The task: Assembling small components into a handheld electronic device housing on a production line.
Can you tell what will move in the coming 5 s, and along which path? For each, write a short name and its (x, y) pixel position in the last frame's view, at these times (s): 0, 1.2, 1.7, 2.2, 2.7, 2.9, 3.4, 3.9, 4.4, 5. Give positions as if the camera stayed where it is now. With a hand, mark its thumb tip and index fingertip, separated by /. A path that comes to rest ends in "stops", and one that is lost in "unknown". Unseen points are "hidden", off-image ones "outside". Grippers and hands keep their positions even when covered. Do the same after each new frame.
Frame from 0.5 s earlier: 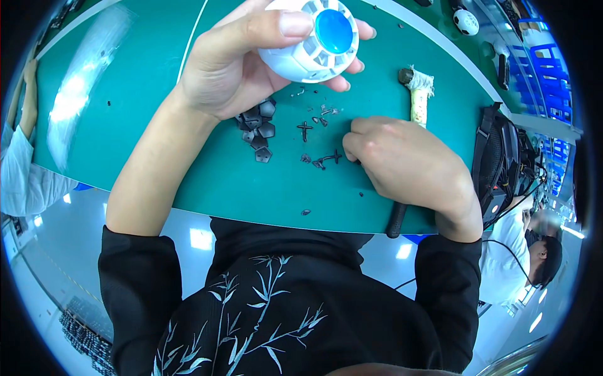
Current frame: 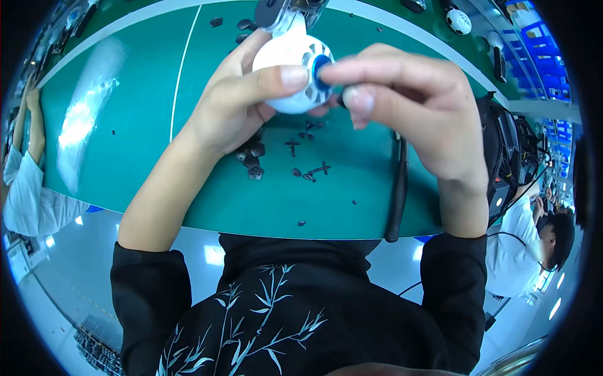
white ball-shaped device housing with dark base: (292, 68) (265, 53) (274, 61) (266, 64) (284, 74) (284, 77) (291, 74) (281, 52) (271, 59) (289, 74)
black pentagon panel: hidden hidden hidden (311, 107) (309, 93) (302, 100) hidden hidden hidden (311, 57)
black pentagon panel: hidden hidden hidden hidden hidden hidden hidden hidden (277, 143) (308, 98)
left hand: (305, 84)/(316, 34) (269, 30)/(282, 4) (280, 39)/(295, 15) (258, 18)/(301, 33) (297, 46)/(306, 38) (304, 42)/(303, 26) (319, 73)/(330, 36) (295, 47)/(306, 5) (274, 35)/(288, 3) (296, 45)/(318, 31)
right hand: (349, 116)/(334, 97) (283, 136)/(273, 124) (285, 145)/(271, 134) (310, 129)/(306, 115) (318, 100)/(322, 90) (311, 105)/(316, 93) (331, 84)/(324, 62) (287, 127)/(284, 113) (286, 145)/(291, 141) (314, 111)/(326, 108)

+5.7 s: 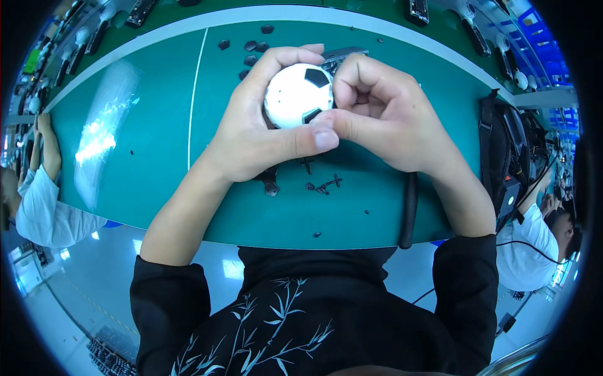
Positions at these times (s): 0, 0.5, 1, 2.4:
white ball-shaped device housing with dark base: (300, 95) (290, 84) (311, 70) (270, 99)
black pentagon panel: (317, 78) (303, 63) hidden hidden
black pentagon panel: (312, 116) (298, 94) hidden (301, 63)
left hand: (330, 131)/(326, 65) (312, 107)/(314, 60) (304, 70)/(313, 45) (302, 112)/(278, 40)
right hand: (325, 129)/(340, 116) (332, 119)/(318, 93) (300, 180)/(286, 174) (348, 216)/(344, 221)

